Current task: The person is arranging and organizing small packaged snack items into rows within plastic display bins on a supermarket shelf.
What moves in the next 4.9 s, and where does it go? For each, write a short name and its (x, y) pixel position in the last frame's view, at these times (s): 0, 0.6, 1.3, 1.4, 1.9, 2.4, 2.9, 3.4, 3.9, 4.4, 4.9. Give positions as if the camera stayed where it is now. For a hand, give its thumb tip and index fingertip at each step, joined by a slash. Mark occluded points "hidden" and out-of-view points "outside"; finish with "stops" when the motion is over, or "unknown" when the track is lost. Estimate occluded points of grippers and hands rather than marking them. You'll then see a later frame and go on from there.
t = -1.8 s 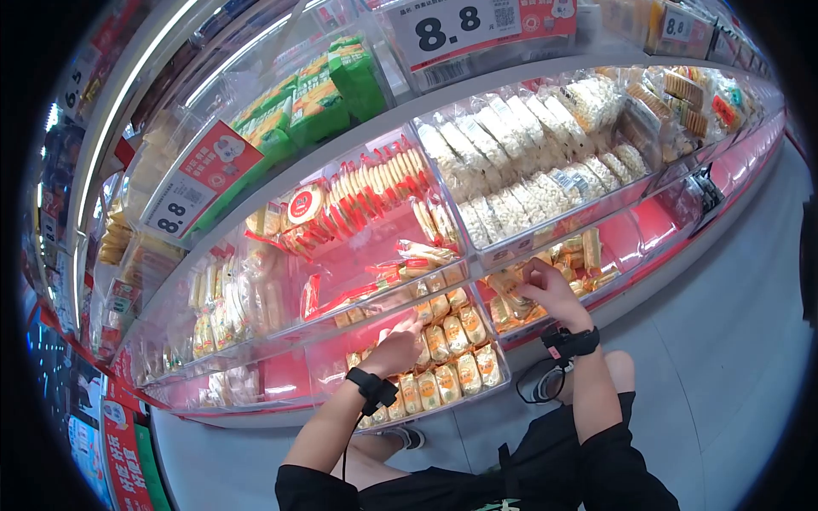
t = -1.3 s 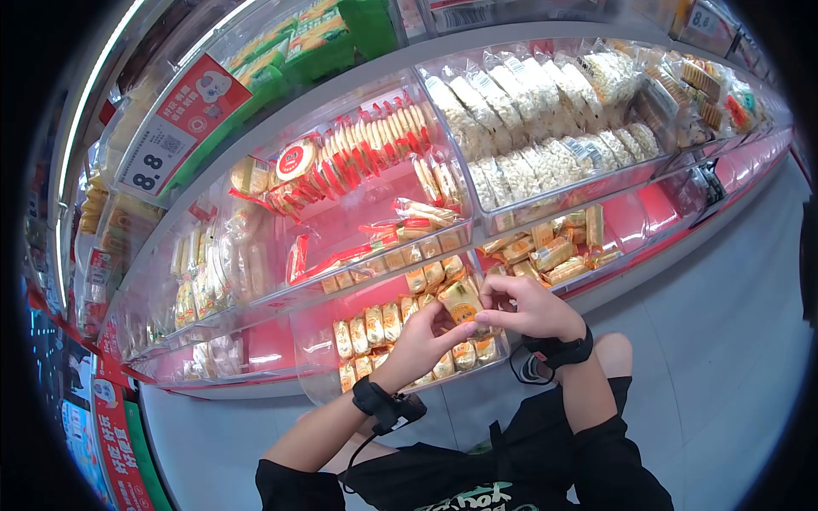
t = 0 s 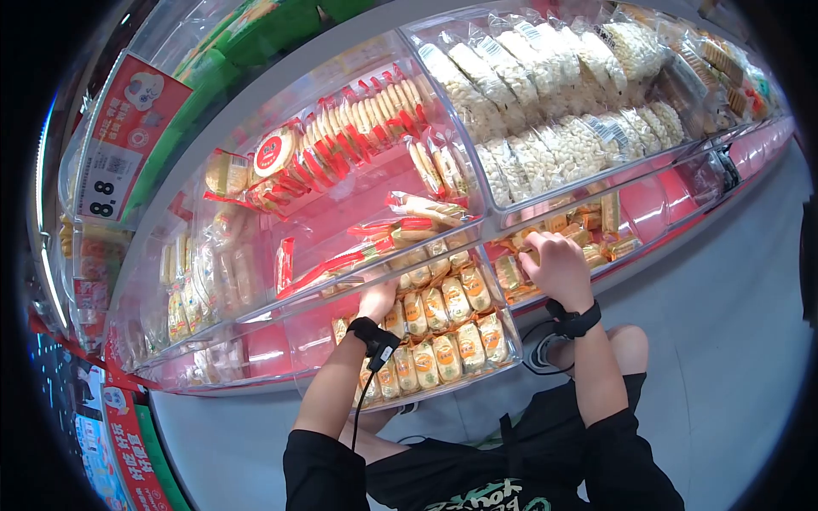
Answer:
small orange-and-gold snack packet: (509, 273) (507, 274) (520, 257) (523, 269) (419, 320) hidden hidden hidden hidden hidden hidden
small orange-and-gold snack packet: hidden hidden hidden hidden hidden hidden hidden hidden hidden (515, 251) (530, 276)
left hand: (400, 276)/(386, 281) (400, 288)/(388, 285) (453, 336)/(441, 289) (473, 342)/(458, 287) (425, 329)/(410, 318) (374, 275)/(370, 270) (383, 280)/(371, 286) (388, 288)/(372, 285) (391, 294)/(375, 294) (391, 308)/(388, 295) (452, 356)/(455, 338)
right hand: (527, 254)/(534, 248) (509, 300)/(513, 274) (555, 248)/(542, 231) (560, 254)/(546, 237) (520, 252)/(516, 245) (519, 251)/(521, 249) (518, 249)/(522, 249) (517, 259)/(527, 251) (521, 269)/(525, 262) (521, 249)/(517, 235) (534, 258)/(516, 249)

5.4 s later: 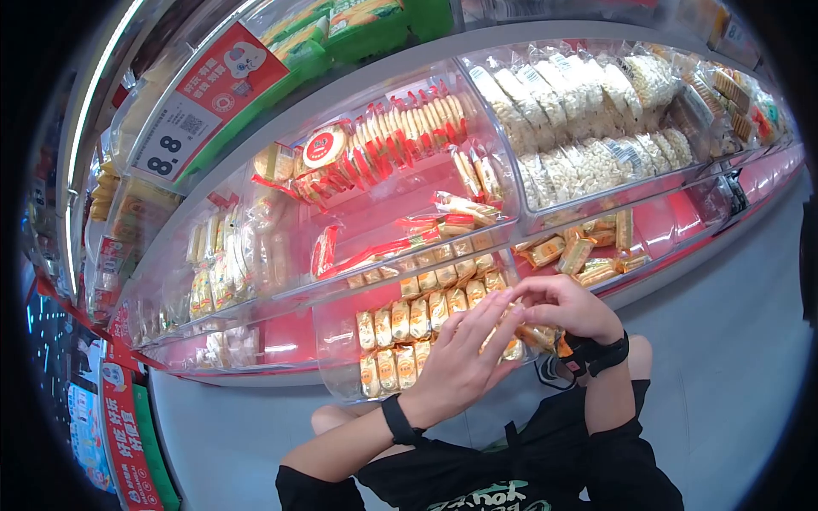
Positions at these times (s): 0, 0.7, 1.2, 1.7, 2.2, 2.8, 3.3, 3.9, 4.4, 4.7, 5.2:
small orange-and-gold snack packet: hidden hidden hidden hidden hidden hidden hidden hidden (546, 259) (550, 267) (499, 333)
left hand: (513, 362)/(521, 309) (391, 289)/(378, 293) (398, 282)/(385, 282) (395, 302)/(384, 291) (399, 299)/(380, 284) (397, 297)/(381, 281) (393, 303)/(380, 281) (431, 339)/(428, 322) (444, 351)/(442, 338) (463, 348)/(463, 336) (500, 364)/(498, 333)
right hand: (525, 316)/(508, 304) (553, 249)/(559, 249) (550, 253)/(556, 254) (549, 253)/(555, 256) (548, 255)/(555, 257) (553, 256)/(560, 245) (548, 257)/(557, 241) (551, 257)/(567, 247) (570, 250)/(566, 241) (580, 257)/(578, 249) (538, 314)/(536, 307)

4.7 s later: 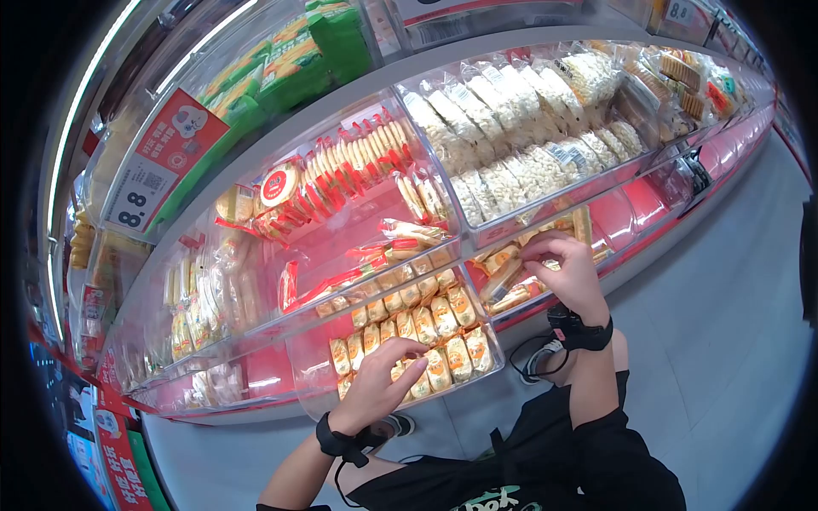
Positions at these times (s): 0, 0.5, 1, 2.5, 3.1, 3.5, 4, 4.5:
small orange-and-gold snack packet: (502, 277) (454, 347) (392, 347) hidden hidden hidden hidden hidden
small orange-and-gold snack packet: (514, 298) (514, 298) (514, 298) (514, 298) (514, 298) (514, 298) (514, 298) (494, 306)
left hand: (425, 365)/(425, 353) (460, 377)/(456, 347) (397, 364)/(388, 357) (344, 327)/(341, 318) (337, 316)/(336, 311) (337, 317)/(337, 315) (345, 327)/(341, 316) (341, 308)/(343, 307)
right hand: (531, 263)/(528, 256) (489, 325)/(484, 319) (500, 275)/(495, 271) (501, 266)/(505, 267) (500, 267)/(504, 268) (500, 267)/(505, 268) (492, 289)/(502, 286) (500, 305)/(500, 292)

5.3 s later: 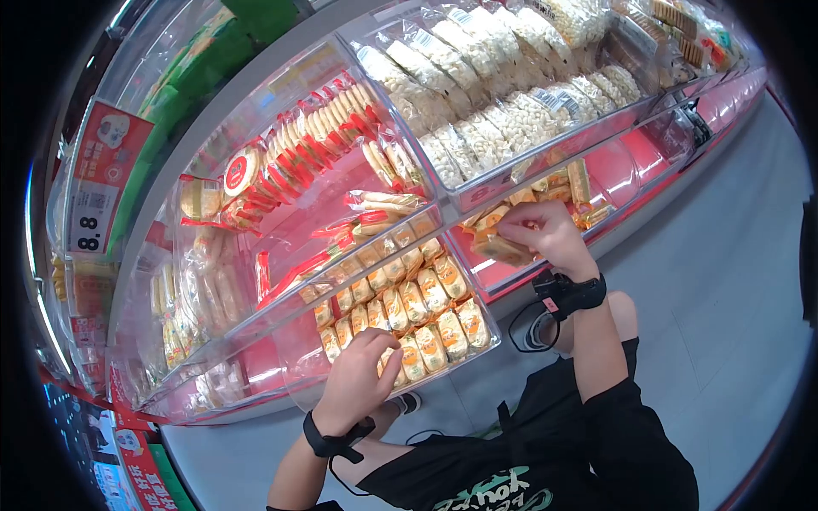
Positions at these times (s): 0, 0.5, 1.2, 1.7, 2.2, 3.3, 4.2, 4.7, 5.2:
small orange-and-gold snack packet: (504, 249) (426, 317) (405, 343) (359, 322) hidden hidden hidden hidden hidden
left hand: (398, 355)/(396, 346) (456, 340)/(432, 305) (398, 343)/(373, 312) (347, 314)/(353, 311) (327, 292)/(324, 290) (337, 290)/(327, 298) (338, 308)/(331, 287) stops
right hand: (502, 233)/(500, 229) (444, 287)/(434, 287) (431, 356)/(444, 324) (448, 301)/(451, 282) (502, 222)/(509, 226) (497, 229)/(505, 228) stops

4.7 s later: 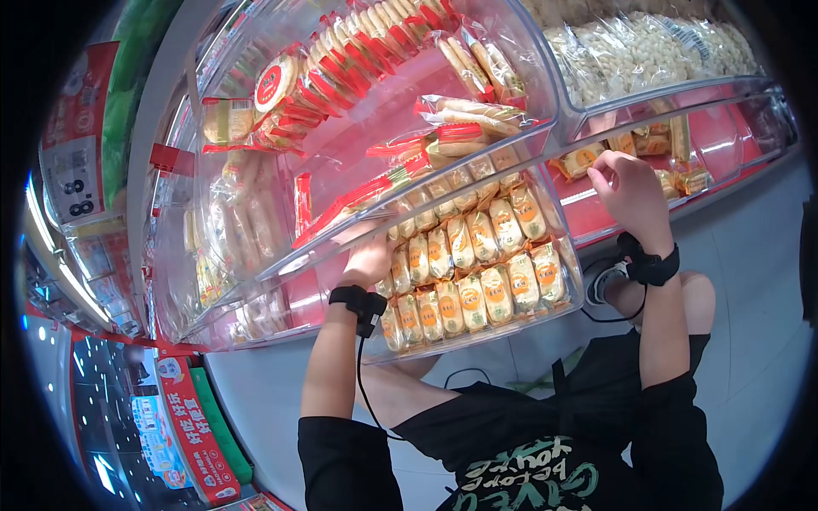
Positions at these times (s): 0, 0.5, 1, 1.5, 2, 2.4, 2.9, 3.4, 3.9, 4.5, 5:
left hand: (393, 247)/(386, 215) (395, 244)/(387, 213) (391, 244)/(384, 211) (392, 243)/(389, 208) (397, 245)/(384, 216) (394, 241)/(384, 227) (395, 240)/(383, 219) (400, 241)/(379, 218) (429, 298)/(429, 269) (482, 218)/(480, 198) (522, 210)/(491, 180)
right hand: (596, 171)/(602, 171) (596, 173)/(603, 173) (595, 171)/(601, 172) (595, 172)/(604, 173) (595, 172)/(602, 173) (604, 165)/(616, 162) (598, 179)/(605, 141) (598, 174)/(614, 151) (611, 157)/(616, 140) (619, 160)/(617, 148) (580, 208)/(583, 166)

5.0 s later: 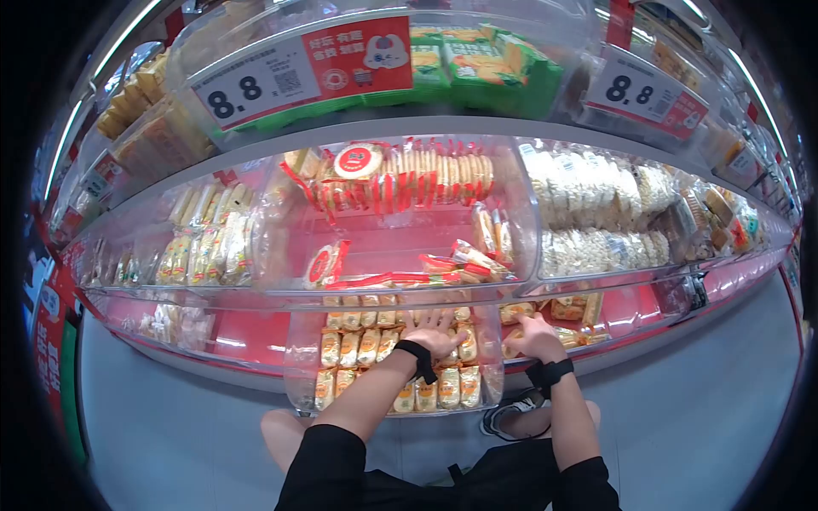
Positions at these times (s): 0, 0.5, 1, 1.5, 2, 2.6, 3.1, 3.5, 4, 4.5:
small orange-and-gold snack packet: hidden hidden hidden (507, 352) (466, 348) (467, 357) (453, 368) (477, 377) stops
left hand: (468, 334)/(448, 308) (449, 347)/(444, 308) (450, 388)/(445, 371) (488, 398)/(480, 361) (455, 372)/(443, 351) (455, 378)/(444, 357) (457, 372)/(444, 371) (475, 380)/(460, 373) (469, 386)/(445, 381) (441, 388)/(436, 380)
right hand: (508, 343)/(517, 317) (510, 349)/(523, 333) (518, 338)/(516, 325) (511, 361)/(520, 336) (492, 342)/(484, 323) (498, 338)/(490, 338) (537, 317)/(532, 317) (538, 318)/(542, 312) (566, 326)/(573, 323) (559, 346)/(562, 337)

